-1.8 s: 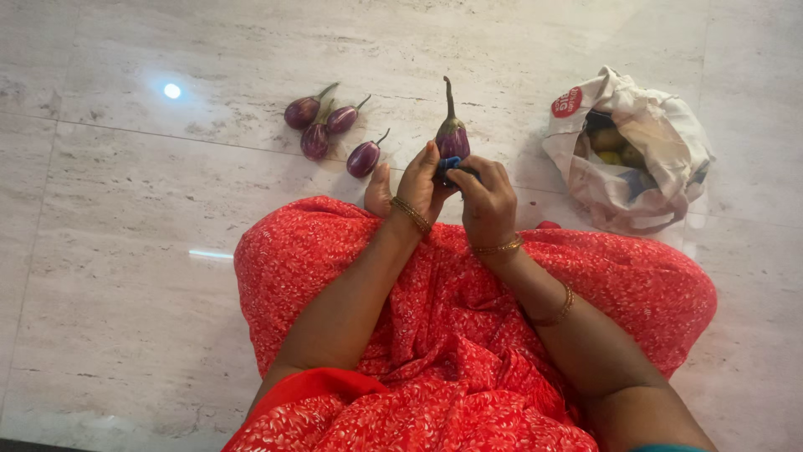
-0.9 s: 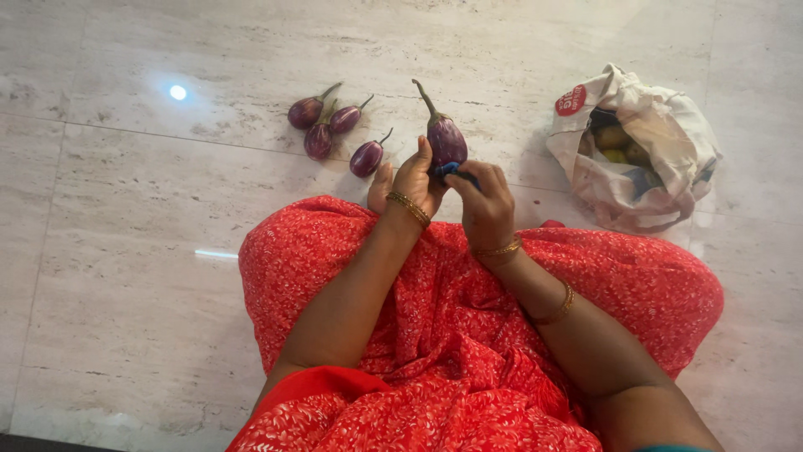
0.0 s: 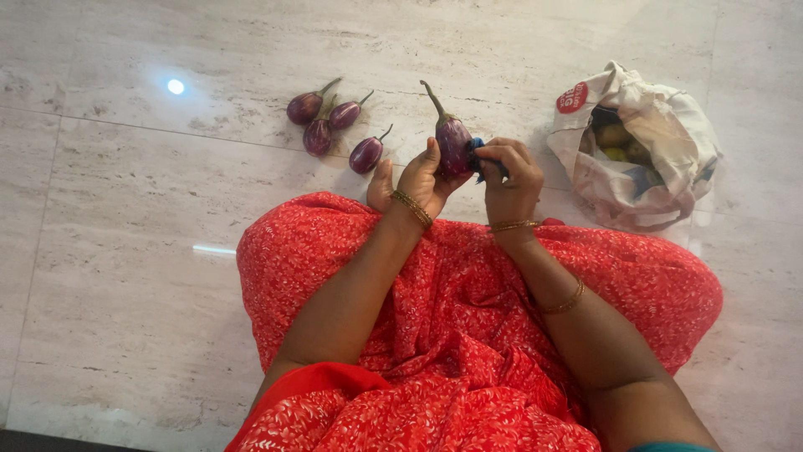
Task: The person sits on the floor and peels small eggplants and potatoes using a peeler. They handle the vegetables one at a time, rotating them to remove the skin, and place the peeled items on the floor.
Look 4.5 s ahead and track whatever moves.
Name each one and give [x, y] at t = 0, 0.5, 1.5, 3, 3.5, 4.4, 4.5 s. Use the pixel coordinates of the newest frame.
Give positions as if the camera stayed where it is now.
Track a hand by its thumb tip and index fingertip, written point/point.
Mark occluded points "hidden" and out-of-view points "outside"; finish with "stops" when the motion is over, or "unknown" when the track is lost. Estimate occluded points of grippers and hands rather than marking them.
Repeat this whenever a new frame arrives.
long-stemmed purple eggplant: [453, 146] [449, 144] [462, 153] [470, 164] [469, 157] [474, 161] [463, 157]
small blue cloth: [476, 152] [455, 171] [487, 146] [473, 146] [488, 148] [494, 143] [482, 152]
left hand: [428, 139]/[455, 141] [421, 140]/[447, 141] [444, 144]/[465, 142] [459, 154]/[466, 141] [453, 145]/[466, 132] [459, 152]/[472, 142] [447, 149]/[462, 139]
right hand: [482, 162]/[480, 153] [457, 183]/[454, 178] [495, 155]/[488, 144] [486, 153]/[481, 148] [497, 148]/[495, 140] [500, 145]/[497, 136] [488, 155]/[487, 147]

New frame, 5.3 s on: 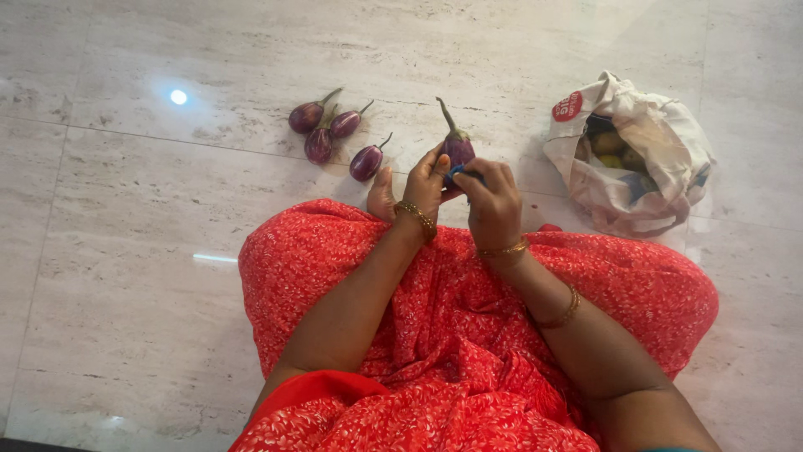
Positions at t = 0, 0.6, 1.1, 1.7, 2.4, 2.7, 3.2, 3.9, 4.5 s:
long-stemmed purple eggplant: [458, 156] [451, 147] [450, 145] [450, 145] [469, 164] [458, 151] [468, 170] [464, 163] [460, 160]
small blue cloth: [458, 173] [461, 171] [448, 184] [472, 166] [490, 150] [452, 173] [471, 151] [481, 159] [477, 174]
left hand: [444, 154]/[452, 143] [431, 141]/[450, 139] [429, 141]/[448, 139] [428, 140]/[450, 133] [456, 158]/[470, 144] [440, 148]/[455, 135] [462, 162]/[471, 142] [446, 155]/[462, 138] [440, 152]/[457, 137]
right hand: [461, 174]/[459, 173] [465, 183]/[461, 179] [449, 195]/[444, 186] [479, 168]/[476, 169] [495, 149]/[492, 143] [461, 180]/[457, 174] [486, 155]/[485, 146] [489, 158]/[490, 150] [482, 161]/[479, 156]

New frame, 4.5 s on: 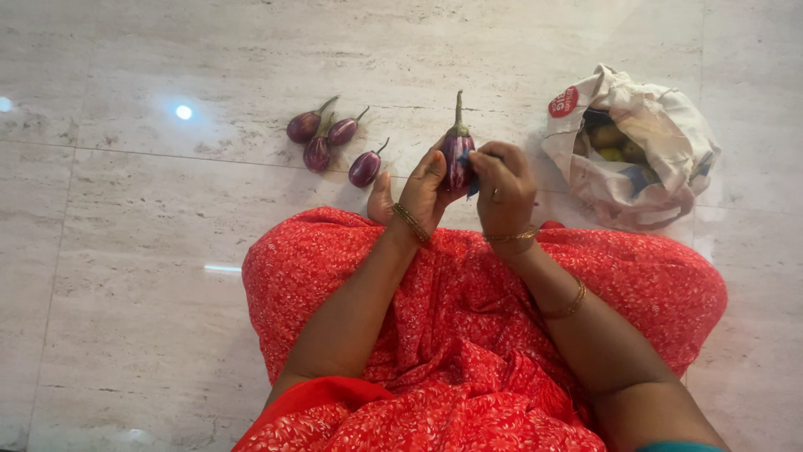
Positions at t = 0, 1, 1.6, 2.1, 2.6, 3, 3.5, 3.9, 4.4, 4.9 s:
long-stemmed purple eggplant: [458, 159] [456, 156] [464, 163] [458, 162] [451, 149] [469, 166] [478, 176] [472, 178] [472, 179] [478, 176]
small blue cloth: [473, 173] [459, 170] [486, 155] [473, 151] [442, 178] [487, 155] [492, 137] [471, 155] [467, 164] [489, 141]
left hand: [437, 153]/[454, 136] [442, 152]/[452, 133] [439, 153]/[463, 139] [433, 151]/[456, 135] [427, 149]/[449, 137] [452, 156]/[466, 139] [470, 175]/[476, 152] [470, 176]/[471, 151] [477, 181]/[469, 152] [482, 183]/[474, 154]
right hand: [477, 160]/[473, 155] [468, 176]/[464, 171] [486, 160]/[489, 149] [480, 160]/[476, 149] [451, 188]/[446, 180] [493, 156]/[492, 147] [503, 146]/[498, 134] [489, 159]/[483, 154] [485, 163]/[479, 157] [503, 142]/[495, 140]

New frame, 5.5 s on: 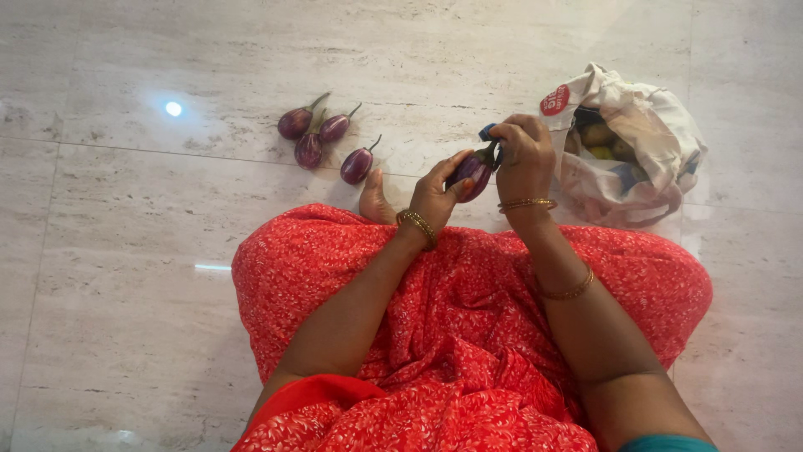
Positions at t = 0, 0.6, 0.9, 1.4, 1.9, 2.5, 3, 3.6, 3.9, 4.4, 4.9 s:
long-stemmed purple eggplant: [473, 175] [472, 173] [466, 172] [474, 174] [459, 163] [452, 159] [437, 152] [443, 157] [440, 151] stops
small blue cloth: [489, 133] [495, 127] [463, 154] [503, 126] [473, 150] [467, 154] [440, 182] [458, 168] [434, 186] [443, 177] [441, 178]
left hand: [475, 181]/[471, 149] [477, 180]/[470, 148] [468, 172]/[460, 144] [466, 174]/[471, 152] [445, 158]/[452, 138] [434, 152]/[446, 137] [417, 149]/[425, 135] [432, 151]/[443, 137] [416, 149]/[439, 148] stops
right hand: [504, 135]/[497, 132] [511, 128]/[502, 127] [482, 151]/[475, 147] [512, 129]/[510, 120] [478, 161]/[472, 153] [476, 159]/[470, 148] [455, 184]/[445, 181] [468, 172]/[461, 169] [441, 193]/[436, 187] [452, 184]/[448, 179] [445, 189]/[440, 181]

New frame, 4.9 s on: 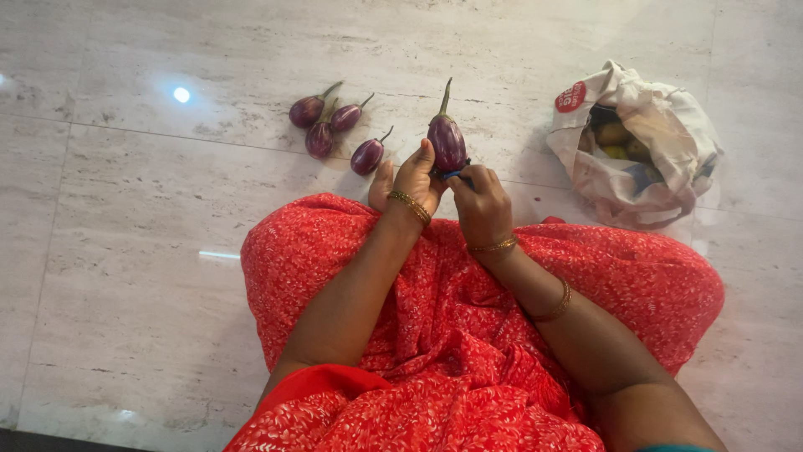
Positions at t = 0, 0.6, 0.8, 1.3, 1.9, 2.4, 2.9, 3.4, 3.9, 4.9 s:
long-stemmed purple eggplant: [447, 143] [451, 146] [463, 154] [466, 154] [461, 153] [463, 155] [464, 158] [472, 161] [455, 154] [469, 166]
small blue cloth: [453, 173] [467, 158] [483, 163] [469, 164] hidden hidden [483, 164] [491, 136] [470, 157] [474, 144]
left hand: [423, 140]/[445, 140] [428, 140]/[452, 139] [443, 148]/[465, 146] [450, 152]/[464, 142] [448, 150]/[455, 140] [452, 152]/[456, 141] [454, 151]/[463, 142] [455, 155]/[469, 145] [436, 147]/[450, 134] [465, 163]/[464, 143]
right hand: [456, 184]/[452, 176] [465, 163]/[464, 161] [484, 151]/[482, 144] [476, 156]/[473, 147] [471, 172]/[466, 163] [473, 164]/[472, 157] [484, 159]/[485, 147] [496, 139]/[493, 127] [475, 173]/[474, 151] [489, 144]/[484, 137]

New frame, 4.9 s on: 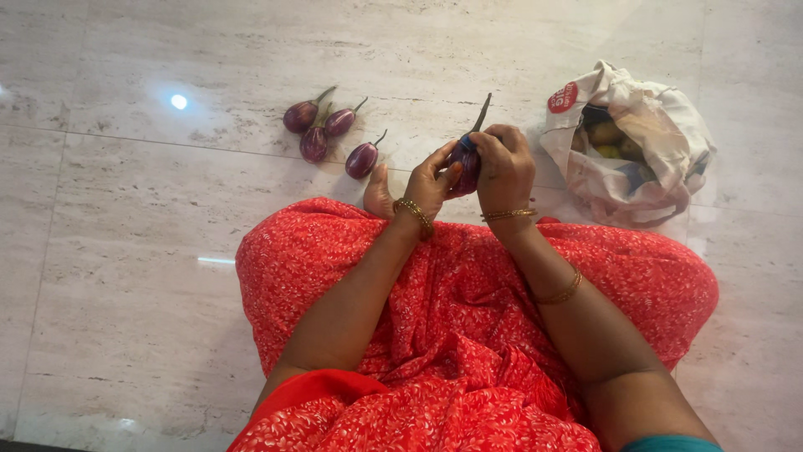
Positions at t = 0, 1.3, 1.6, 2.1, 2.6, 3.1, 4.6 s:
long-stemmed purple eggplant: [464, 166] [473, 168] [469, 166] [453, 154] [441, 146] [363, 111] [333, 123]
small blue cloth: [467, 143] [490, 117] [475, 135] [459, 156] [438, 167] [444, 174] [504, 156]
left hand: [460, 163]/[459, 142] [475, 173]/[466, 142] [469, 168]/[460, 142] [447, 154]/[443, 134] [430, 145]/[431, 130] [366, 112]/[349, 93] [345, 139]/[317, 122]
right hand: [482, 143]/[477, 136] [503, 114]/[498, 110] [489, 138]/[482, 129] [465, 158]/[461, 152] [449, 180]/[438, 166] [453, 175]/[449, 168] [498, 134]/[501, 139]

